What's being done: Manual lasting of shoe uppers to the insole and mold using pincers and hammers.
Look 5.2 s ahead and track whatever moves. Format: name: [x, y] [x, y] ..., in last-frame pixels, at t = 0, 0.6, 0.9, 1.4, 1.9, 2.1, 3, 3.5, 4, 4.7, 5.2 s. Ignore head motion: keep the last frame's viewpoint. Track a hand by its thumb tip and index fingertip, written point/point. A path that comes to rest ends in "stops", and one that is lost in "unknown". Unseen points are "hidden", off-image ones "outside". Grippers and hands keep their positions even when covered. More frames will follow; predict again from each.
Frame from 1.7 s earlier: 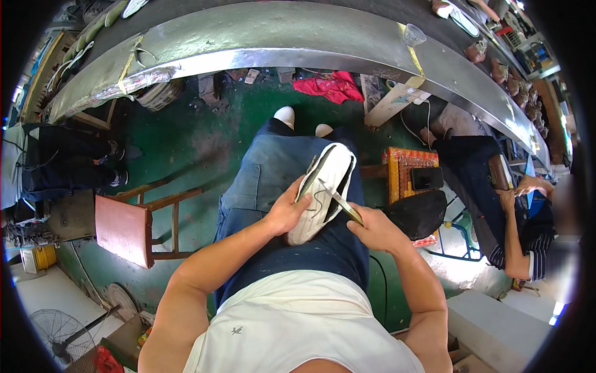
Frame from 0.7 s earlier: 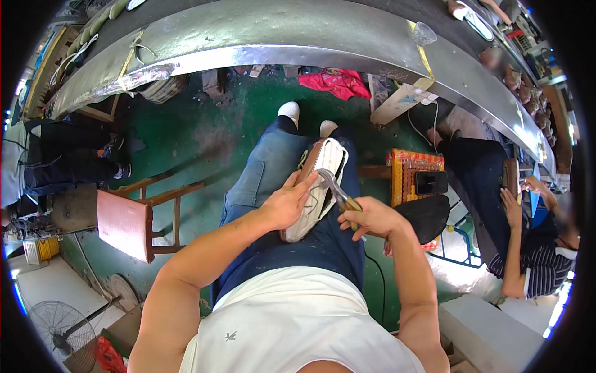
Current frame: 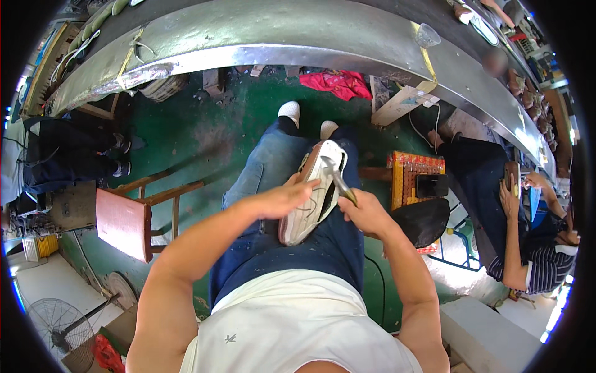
metal lasting pincers with yellow handles: [342, 186] [325, 210] [324, 211] [326, 226] [321, 221] [319, 224] [324, 219] [323, 218] [335, 239] [347, 220] [324, 210]
left hand: [310, 188]/[320, 180] [307, 171]/[323, 185] [306, 172]/[322, 185] [309, 193]/[324, 185] [306, 198]/[323, 185] [305, 198]/[323, 185] [307, 201]/[307, 174] [310, 201]/[308, 177] [315, 207]/[310, 176] [308, 213]/[303, 186] [307, 217]/[302, 186]
right hand: [341, 201]/[348, 208] [344, 222]/[340, 199] [341, 223]/[333, 206] [332, 241]/[332, 228] [333, 233]/[332, 221] [329, 237]/[329, 226] [336, 231]/[335, 223] [338, 229]/[342, 224] [336, 254]/[338, 252] [347, 239]/[349, 243] [327, 227]/[334, 227]

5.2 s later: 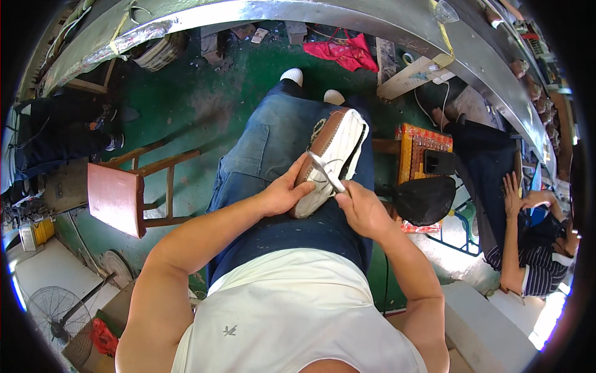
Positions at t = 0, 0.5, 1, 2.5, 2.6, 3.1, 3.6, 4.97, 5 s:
brown loafer with white insole: [331, 162] [329, 160] [297, 154] [309, 150] [310, 149] [309, 147] [308, 144] [306, 147] [305, 149]
metal lasting pincers with yellow handles: [332, 178] [335, 187] [359, 171] [451, 13] [450, 12] [469, 12] [456, 19] [308, 154] [307, 153]
left hand: [313, 186]/[307, 153] [310, 199]/[306, 150] [276, 169]/[286, 136] [282, 154]/[287, 138] [283, 154]/[288, 137] [287, 153]/[290, 127] [286, 151]/[286, 134] [287, 151]/[291, 148] [286, 151]/[290, 147]
right hand: [335, 197]/[342, 197] [342, 203]/[347, 199] [361, 187]/[356, 185] [444, 17]/[450, 23] [448, 18]/[454, 22] [462, 14]/[470, 19] [443, 24]/[450, 33] [319, 174]/[323, 153] [317, 174]/[321, 153]

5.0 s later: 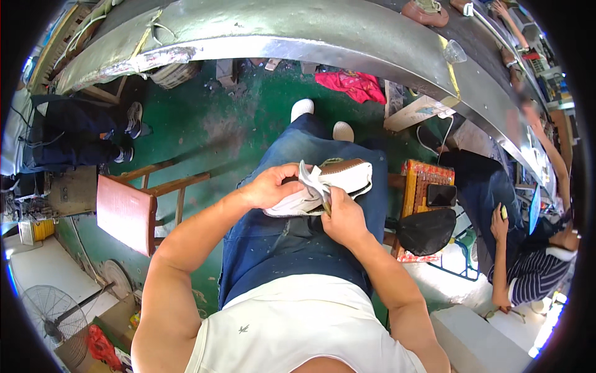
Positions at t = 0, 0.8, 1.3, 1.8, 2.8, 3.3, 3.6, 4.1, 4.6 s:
brown loafer with white insole: [320, 187] [317, 188] [317, 189] [340, 186] [351, 195] [339, 190] [336, 190] [341, 193] [336, 193]
metal lasting pincers with yellow handles: [321, 191] [328, 186] [320, 201] [389, 210] [371, 206] [351, 195] [347, 200] [380, 180] [382, 198]
left hand: [303, 188]/[307, 185] [290, 200]/[299, 175] [290, 203]/[300, 174] [323, 200]/[330, 160] [344, 185]/[333, 189] [337, 163]/[344, 162] [342, 166]/[341, 160] [356, 175]/[348, 165] [355, 178]/[344, 169]
right hand: [330, 211]/[334, 192] [327, 210]/[327, 204] [322, 219]/[325, 222] [378, 226]/[374, 217] [373, 228]/[376, 224] [350, 213]/[354, 210] [342, 215]/[338, 215] [380, 197]/[375, 205] [380, 213]/[382, 220]

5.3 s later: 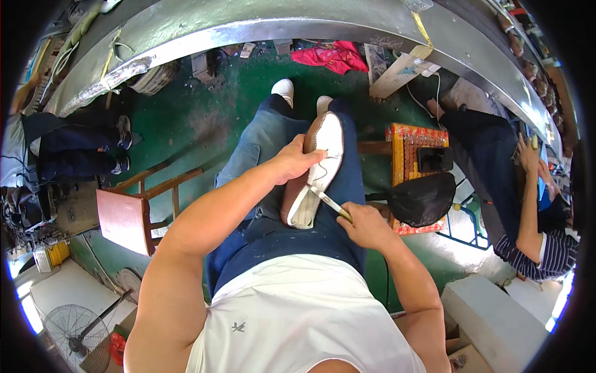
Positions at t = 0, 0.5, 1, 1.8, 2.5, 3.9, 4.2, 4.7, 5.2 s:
brown loafer with white insole: [313, 171] [315, 170] [317, 171] [323, 169] [317, 170] [321, 167] [320, 163] [304, 60] [319, 16]
metal lasting pincers with yellow handles: [332, 204] [319, 218] [325, 226] [331, 226] [327, 223] [330, 204] [338, 192] [355, 191] [472, 56]
left hand: [324, 160]/[311, 143] [322, 175]/[307, 140] [314, 186]/[298, 148] [314, 196]/[299, 158] [299, 183]/[297, 162] [316, 205]/[295, 170] [313, 204]/[295, 163] [263, 70]/[310, 71] [283, 5]/[322, 19]
right hand: [338, 218]/[345, 211] [343, 232]/[344, 225] [342, 240]/[344, 234] [347, 242]/[347, 233] [338, 237]/[343, 231] [334, 221]/[344, 219] [346, 214]/[349, 216] [357, 200]/[350, 208] [462, 67]/[474, 64]

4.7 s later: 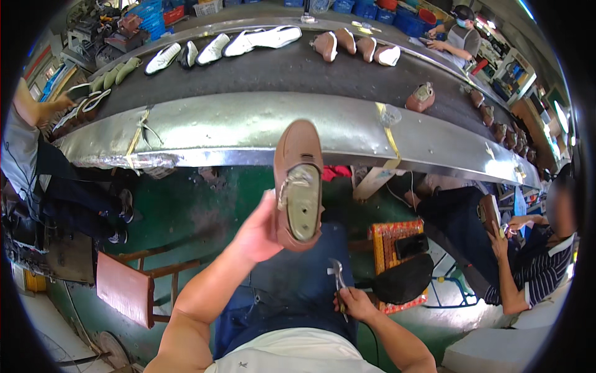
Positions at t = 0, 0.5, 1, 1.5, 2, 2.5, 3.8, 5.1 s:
brown loafer with white insole: [299, 185] [309, 146] [358, 76] [376, 80] stops
metal lasting pincers with yellow handles: [339, 283] [431, 148] [424, 133] [433, 141] [438, 151] [439, 152] [426, 139] [325, 260]
black shoe with white insole: [277, 36] [277, 36] [277, 36] [277, 36] [280, 34] [296, 36] [271, 55] [226, 123]
black shoe with white insole: [243, 43] [243, 43] [243, 43] [243, 43] [243, 43] [243, 43] [254, 45] [196, 97]
left hand: [270, 193]/[303, 194] [286, 138]/[312, 147] [355, 61]/[348, 68] [283, 55]/[279, 56] [264, 47]/[254, 46] [292, 44]/[270, 41] [260, 67]/[242, 65] [253, 104]/[248, 84]
right hand: [341, 289]/[335, 297] [423, 161]/[434, 154] [425, 143]/[434, 138] [430, 149]/[439, 142] [436, 160]/[444, 153] [435, 160]/[443, 153] [424, 148]/[434, 141] [319, 277]/[325, 275]

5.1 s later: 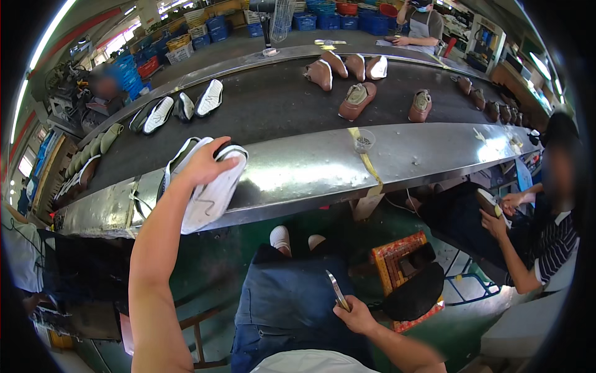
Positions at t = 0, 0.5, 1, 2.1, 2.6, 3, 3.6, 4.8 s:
metal lasting pincers with yellow handles: [338, 293] [338, 315] [321, 312] [306, 257] [331, 263] [333, 286] [339, 287] [327, 173]
black shoe with white insole: [214, 189] [291, 314] [290, 321] [295, 312] [306, 309] [303, 308] [303, 307] [299, 303]
black shoe with white insole: [181, 166] [181, 187] stops
left hand: [236, 164]/[227, 142] [293, 297]/[283, 268] [286, 297]/[283, 275] [287, 284]/[284, 265] [280, 296]/[283, 292] [250, 286]/[246, 286] [294, 317]/[299, 305] [294, 330]/[281, 281]
right hand: [334, 311]/[340, 306] [338, 331]/[339, 325] [327, 324]/[324, 326] [295, 286]/[309, 267] [325, 292]/[324, 278] [328, 311]/[326, 295] [331, 313]/[332, 301] [312, 276]/[307, 265]

